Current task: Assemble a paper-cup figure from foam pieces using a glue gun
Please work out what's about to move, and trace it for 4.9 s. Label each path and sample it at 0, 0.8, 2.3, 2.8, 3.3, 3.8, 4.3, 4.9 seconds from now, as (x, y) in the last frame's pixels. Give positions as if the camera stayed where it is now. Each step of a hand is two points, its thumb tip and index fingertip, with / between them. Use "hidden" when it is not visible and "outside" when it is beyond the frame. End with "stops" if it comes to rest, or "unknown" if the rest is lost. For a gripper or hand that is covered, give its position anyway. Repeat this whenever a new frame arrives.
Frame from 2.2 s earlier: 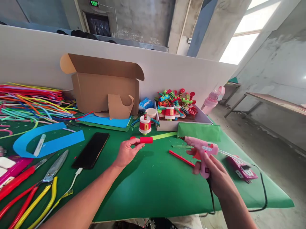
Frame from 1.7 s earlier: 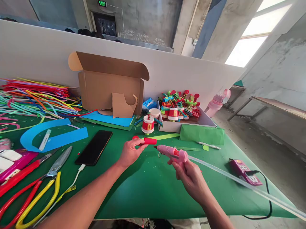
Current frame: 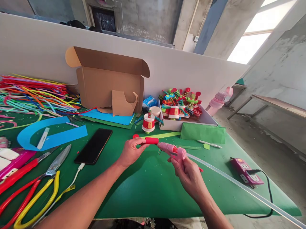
pink hot glue gun: (174, 151) (175, 151) (175, 151) (176, 151) (177, 152) (176, 152) (176, 152) (198, 160)
right hand: (172, 158)/(171, 166) (174, 158)/(175, 168) (174, 159)/(177, 169) (175, 159)/(177, 169) (176, 159)/(176, 167) (175, 158)/(175, 167) (175, 158)/(175, 167) (195, 160)/(188, 167)

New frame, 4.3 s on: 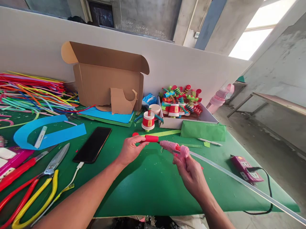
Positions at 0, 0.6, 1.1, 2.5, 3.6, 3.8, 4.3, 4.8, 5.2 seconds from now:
pink hot glue gun: (176, 150) (199, 158) (225, 170) (223, 172) stops
right hand: (175, 157)/(176, 166) (196, 158)/(189, 166) (219, 171)/(226, 183) (161, 136)/(160, 134) (155, 139)/(156, 140) (155, 140)/(155, 138) (154, 140)/(155, 141) (154, 140)/(156, 141) (157, 137)/(156, 136)

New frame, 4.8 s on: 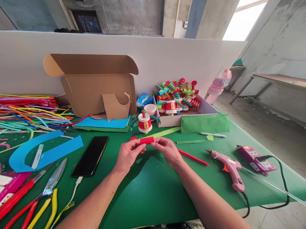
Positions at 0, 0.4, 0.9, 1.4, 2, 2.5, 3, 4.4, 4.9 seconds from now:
short red foam tube: (147, 141) (145, 139) (145, 139) (149, 140) (150, 141) (151, 144) (166, 132) (156, 140) (160, 140)
yellow-handled scissors: (48, 190) (48, 190) (48, 190) (48, 190) (48, 190) (48, 190) (48, 190) (123, 176) (144, 166)
left hand: (148, 144)/(147, 144) (145, 142)/(144, 143) (144, 142)/(144, 143) (145, 145)/(146, 143) (145, 143)/(144, 145) (148, 145)/(146, 147) (152, 151)/(152, 155) (121, 181)/(123, 164) (138, 176)/(143, 158)
right hand: (151, 143)/(153, 144) (154, 140)/(153, 138) (156, 137)/(154, 141) (154, 138)/(155, 142) (156, 135)/(158, 145) (147, 149)/(149, 140) (164, 134)/(164, 130) (159, 140)/(157, 136) (158, 141)/(157, 136)

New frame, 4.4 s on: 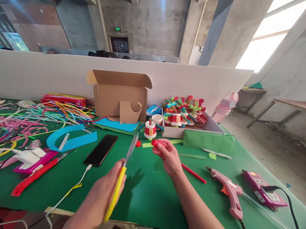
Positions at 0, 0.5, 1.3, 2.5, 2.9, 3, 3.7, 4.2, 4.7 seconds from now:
short red foam tube: (156, 144) (159, 145) (159, 145) (162, 143) (160, 146) (159, 148) (154, 141) (155, 144) (143, 136)
yellow-handled scissors: (123, 169) (143, 164) (144, 164) hidden hidden (64, 166) stops
left hand: (121, 174)/(125, 161) (136, 174)/(143, 160) (137, 176)/(145, 160) unknown
right hand: (158, 144)/(158, 141) (158, 144)/(157, 142) (157, 144)/(157, 142) (163, 139)/(161, 142) (160, 139)/(159, 145) (159, 140)/(158, 147) (163, 139)/(159, 141) (161, 140)/(159, 142) (183, 142)/(181, 139)

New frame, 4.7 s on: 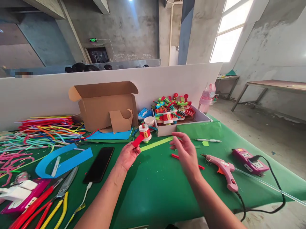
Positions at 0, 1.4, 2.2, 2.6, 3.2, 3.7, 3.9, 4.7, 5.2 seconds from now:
pink hot glue gun: (225, 168) (179, 123) (176, 119) (169, 131) (164, 131) (163, 132) (163, 130) (156, 117) (157, 118)
short red foam tube: (138, 140) (138, 131) (144, 163) stops
left hand: (138, 142)/(136, 142) (142, 132)/(140, 131) (140, 129)/(138, 125) (148, 124)/(146, 123) (145, 122)/(144, 122) (146, 125)/(145, 123) stops
right hand: (175, 137)/(173, 135) (181, 124)/(178, 129) (175, 120)/(175, 126) (170, 131)/(170, 137) (165, 132)/(165, 137) (164, 132)/(164, 138) (164, 130)/(163, 136) (156, 123)/(159, 123) (158, 124)/(158, 121)

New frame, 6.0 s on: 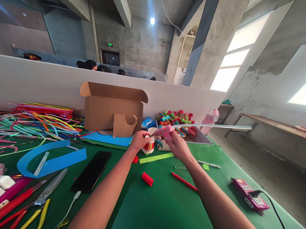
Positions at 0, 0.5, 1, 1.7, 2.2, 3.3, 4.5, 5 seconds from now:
pink hot glue gun: (165, 132) (165, 132) (165, 132) (169, 134) (197, 150) (215, 184) (217, 182) (217, 182)
short red foam tube: (147, 179) (147, 179) (147, 179) (147, 179) (147, 179) (147, 179) (146, 127) (145, 128)
left hand: (151, 138)/(152, 136) (151, 138)/(151, 136) (151, 138)/(152, 136) (152, 138)/(151, 135) (153, 137)/(151, 135) (137, 173)/(147, 170) (145, 129)/(142, 127) (144, 129)/(142, 127)
right hand: (165, 138)/(165, 132) (166, 138)/(165, 133) (166, 138)/(166, 134) (165, 136)/(167, 137) (191, 150)/(192, 153) (216, 186)/(223, 197) (147, 135)/(146, 131) (146, 135)/(146, 132)

